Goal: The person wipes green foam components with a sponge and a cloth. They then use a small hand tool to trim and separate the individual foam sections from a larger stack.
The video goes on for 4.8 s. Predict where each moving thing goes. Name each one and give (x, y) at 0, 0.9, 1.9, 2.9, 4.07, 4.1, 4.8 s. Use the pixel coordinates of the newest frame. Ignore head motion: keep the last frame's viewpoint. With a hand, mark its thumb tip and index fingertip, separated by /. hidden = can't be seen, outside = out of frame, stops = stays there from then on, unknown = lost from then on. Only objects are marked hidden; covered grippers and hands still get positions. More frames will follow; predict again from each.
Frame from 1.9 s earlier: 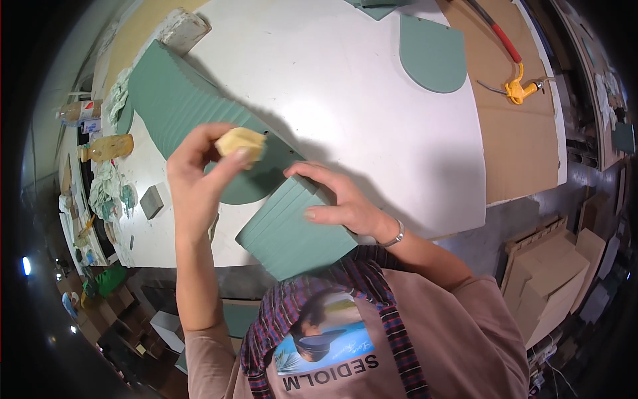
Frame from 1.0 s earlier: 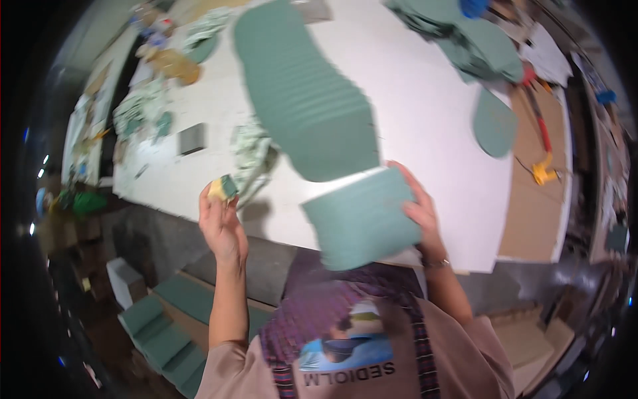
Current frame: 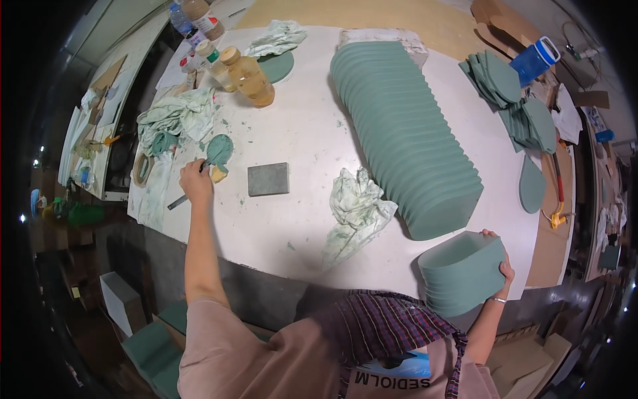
small stack of green panels: (462, 271) (468, 270) (473, 271) (473, 270) (472, 269) (472, 270) (456, 247)
small scraper with green-coated blade: (205, 163) (437, 220) (494, 226) (492, 220) (459, 218) (457, 217) (412, 213)
left hand: (206, 168)/(202, 160) (422, 218)/(426, 213) (482, 220)/(493, 221) (482, 212)/(488, 211) (450, 220)/(450, 218) (447, 219)/(448, 217) (403, 228)/(404, 218)
right hand: (503, 264)/(488, 231) (492, 265)/(477, 231) (482, 270)/(478, 232) (482, 270)/(477, 232) (483, 271)/(478, 233) (483, 271)/(477, 233) (462, 282)/(479, 227)

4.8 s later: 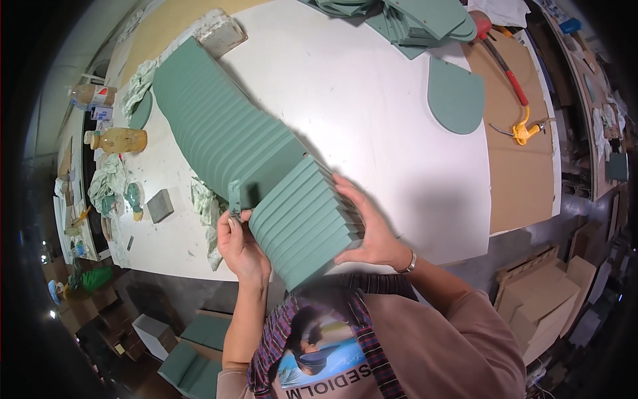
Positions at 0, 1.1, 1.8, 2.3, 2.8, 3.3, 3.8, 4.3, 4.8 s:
small stack of green panels: (304, 221) (345, 219) (318, 229) (312, 234) (309, 235) (314, 234) stops
small scraper with green-coated blade: (235, 200) (139, 206) hidden hidden hidden hidden hidden hidden hidden
crumpled white-green cloth: (206, 214) (206, 214) (205, 208) (290, 163) (256, 186) (254, 178) (242, 197) (219, 189) (227, 158)
left hand: (231, 220)/(234, 208) (135, 209)/(134, 207) (196, 204)/(192, 184) (278, 161)/(288, 147) (247, 188)/(251, 171) (253, 191)/(267, 165) (229, 203)/(245, 182) (210, 199)/(221, 177) (228, 178)/(234, 160)
right hand: (336, 261)/(337, 186) (345, 251)/(361, 176) (335, 243)/(344, 151) (313, 215)/(318, 148) (309, 213)/(320, 147) (313, 212)/(314, 149) (313, 210)/(314, 149) (323, 202)/(317, 145) (286, 165)/(283, 115)

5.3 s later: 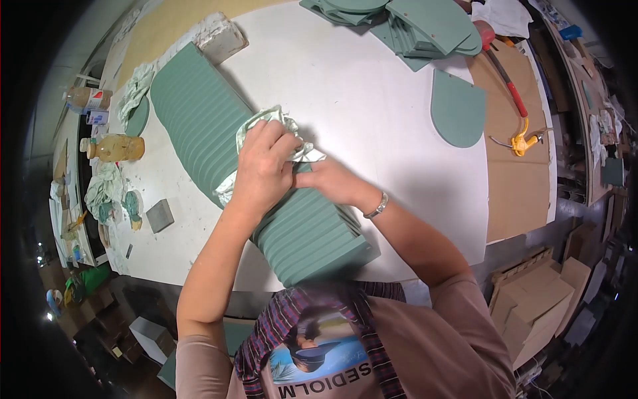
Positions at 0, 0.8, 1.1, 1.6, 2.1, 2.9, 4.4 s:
crumpled white-green cloth: (274, 135) (241, 197) (234, 154) (233, 147) (244, 144) (216, 200) (221, 212)
left hand: (279, 159)/(296, 142) (208, 195)/(216, 182) (272, 169)/(265, 161) (265, 162)/(260, 159) (235, 139)/(230, 132) (220, 210)/(217, 214) (225, 221)/(222, 223)
right hand: (291, 190)/(284, 151) (290, 176)/(290, 138) (291, 178)/(291, 139) (290, 180)/(288, 136) (292, 178)/(293, 139) (296, 180)/(294, 138) (288, 157)/(285, 161)

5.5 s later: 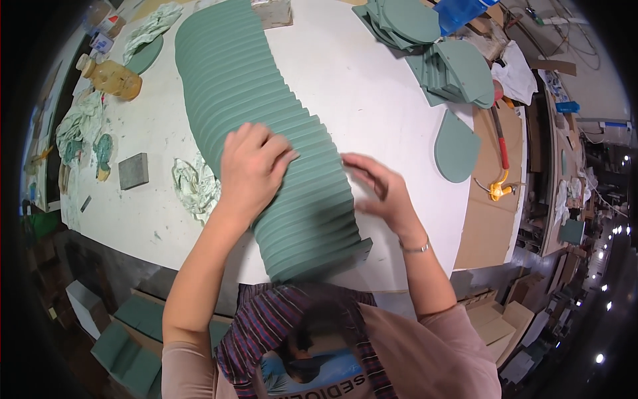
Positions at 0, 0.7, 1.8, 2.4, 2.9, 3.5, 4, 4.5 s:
left hand: (290, 152)/(284, 148) (283, 148)/(289, 139) (286, 141)/(280, 138) (292, 139)/(287, 136) (302, 137)/(298, 135) (307, 135)/(309, 134) (276, 127)/(277, 119) (272, 150)/(269, 147)
right hand: (353, 200)/(348, 164) (335, 262)/(348, 198) (326, 257)/(345, 194) stops

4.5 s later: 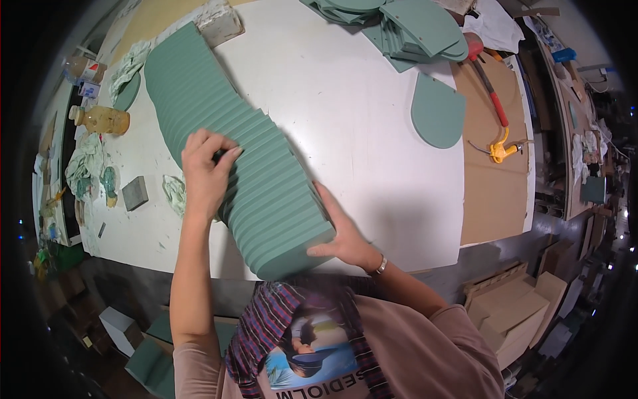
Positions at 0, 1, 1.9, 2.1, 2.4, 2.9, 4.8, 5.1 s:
small stack of green panels: (284, 234) (290, 247) (294, 231) (295, 232) (292, 232) (294, 231) (300, 233) (284, 234)
crumpled white-green cloth: (175, 194) (276, 202) (261, 205) (264, 202) (261, 205) (269, 199) (280, 188) (224, 239)
left hand: (235, 151)/(230, 149) (272, 232)/(295, 212) (270, 223)/(266, 214) (279, 219)/(275, 212) (272, 223)/(265, 222) (279, 216)/(272, 215) (303, 220)/(311, 202) (226, 263)/(235, 248)
right hand: (309, 253)/(319, 183) (303, 250)/(317, 176) (298, 247)/(316, 172) stops

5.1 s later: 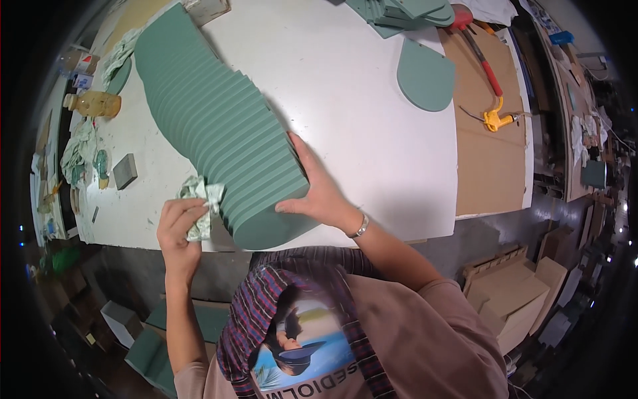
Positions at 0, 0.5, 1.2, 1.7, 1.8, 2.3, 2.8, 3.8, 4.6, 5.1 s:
small stack of green panels: (263, 198) (267, 227) (268, 199) (271, 199) (269, 200) (286, 196) (327, 197) (271, 199) stops
small scraper with green-coated blade: hidden hidden hidden hidden hidden hidden (109, 158) (196, 191) (202, 186) (203, 184)
crumpled white-green cloth: (201, 202) (279, 140) (195, 213) (190, 199) stops
left hand: (204, 229)/(212, 212) (298, 164)/(306, 152) (194, 233)/(196, 210) (215, 208)/(214, 198) (212, 208)/(211, 200) (116, 197)/(116, 192) (112, 161)/(113, 161) (186, 195)/(181, 196) (192, 190)/(184, 195) (192, 187)/(185, 190)
right hand: (277, 212)/(295, 132) (279, 202)/(284, 156) (284, 202)/(297, 132) (284, 204)/(303, 134) (283, 212)/(305, 139) (296, 203)/(330, 157) (340, 200)/(379, 179) (281, 195)/(318, 167) stops

